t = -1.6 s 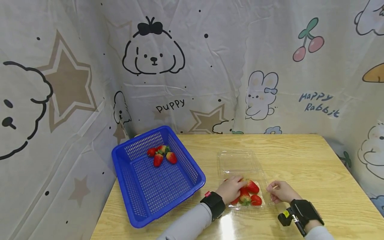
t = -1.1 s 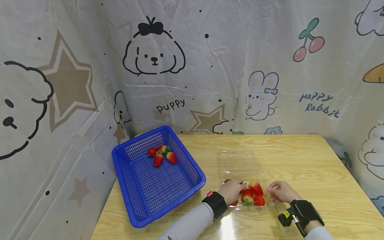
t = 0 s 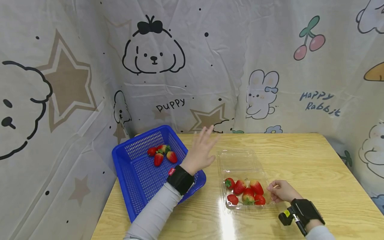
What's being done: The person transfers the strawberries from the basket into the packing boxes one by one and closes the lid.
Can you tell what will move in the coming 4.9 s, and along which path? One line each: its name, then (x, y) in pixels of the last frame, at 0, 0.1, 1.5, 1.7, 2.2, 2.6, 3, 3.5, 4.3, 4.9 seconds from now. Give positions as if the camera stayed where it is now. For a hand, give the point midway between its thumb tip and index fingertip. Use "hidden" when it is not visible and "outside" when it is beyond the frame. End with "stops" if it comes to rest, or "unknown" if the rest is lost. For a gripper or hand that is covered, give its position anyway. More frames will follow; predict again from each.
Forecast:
red strawberry: (172, 157) (172, 157) (173, 159) (173, 159) (182, 149) (217, 157) (236, 171) (239, 189) stops
left hand: (213, 145) (206, 141) (173, 158) (173, 157) (181, 149) (215, 155) (233, 171) (236, 188) (237, 193) (224, 158)

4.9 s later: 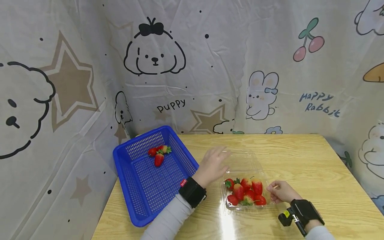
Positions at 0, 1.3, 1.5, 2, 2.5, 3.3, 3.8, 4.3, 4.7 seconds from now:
red strawberry: (159, 159) (158, 158) (157, 158) (172, 150) (191, 140) (232, 177) (233, 186) (234, 190) (235, 190)
left hand: (224, 158) (162, 158) (159, 159) (165, 153) (191, 139) (231, 172) (232, 181) (234, 187) (233, 181)

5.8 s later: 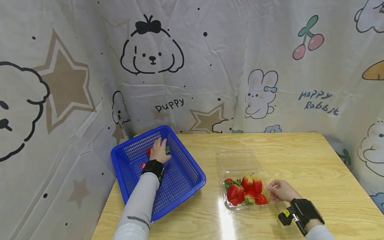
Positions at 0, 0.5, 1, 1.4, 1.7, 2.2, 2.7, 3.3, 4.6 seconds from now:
red strawberry with pale leafy top: (164, 150) (164, 150) (165, 152) (165, 155) (174, 150) (191, 141) (241, 163) (250, 190) (247, 190)
left hand: (165, 146) (164, 152) (163, 151) (164, 155) (165, 152) (190, 142) (236, 163) (245, 187) (243, 165)

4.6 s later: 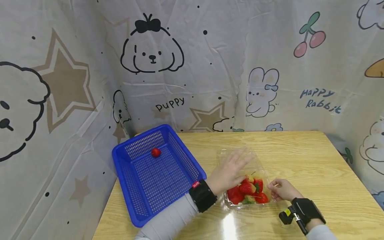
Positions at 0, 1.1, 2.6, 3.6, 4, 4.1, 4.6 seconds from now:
small red strawberry: (156, 153) (157, 153) (171, 139) (240, 171) (241, 179) stops
left hand: (243, 164) (157, 146) (171, 140) (236, 169) (236, 175) (236, 176) (237, 179)

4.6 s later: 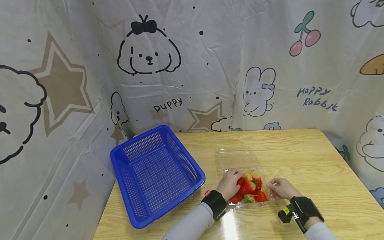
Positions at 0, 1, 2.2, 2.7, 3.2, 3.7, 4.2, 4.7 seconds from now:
clear plastic clamshell box: (242, 177) (242, 177) (241, 178) (241, 175) (244, 176) (245, 186) stops
left hand: (235, 178) (218, 185) (221, 191) (221, 191) (221, 192) (221, 191) (220, 190) (222, 195)
right hand: (260, 184) (261, 184) (250, 153) (248, 152) (259, 145) (265, 179) (266, 191) (264, 192)

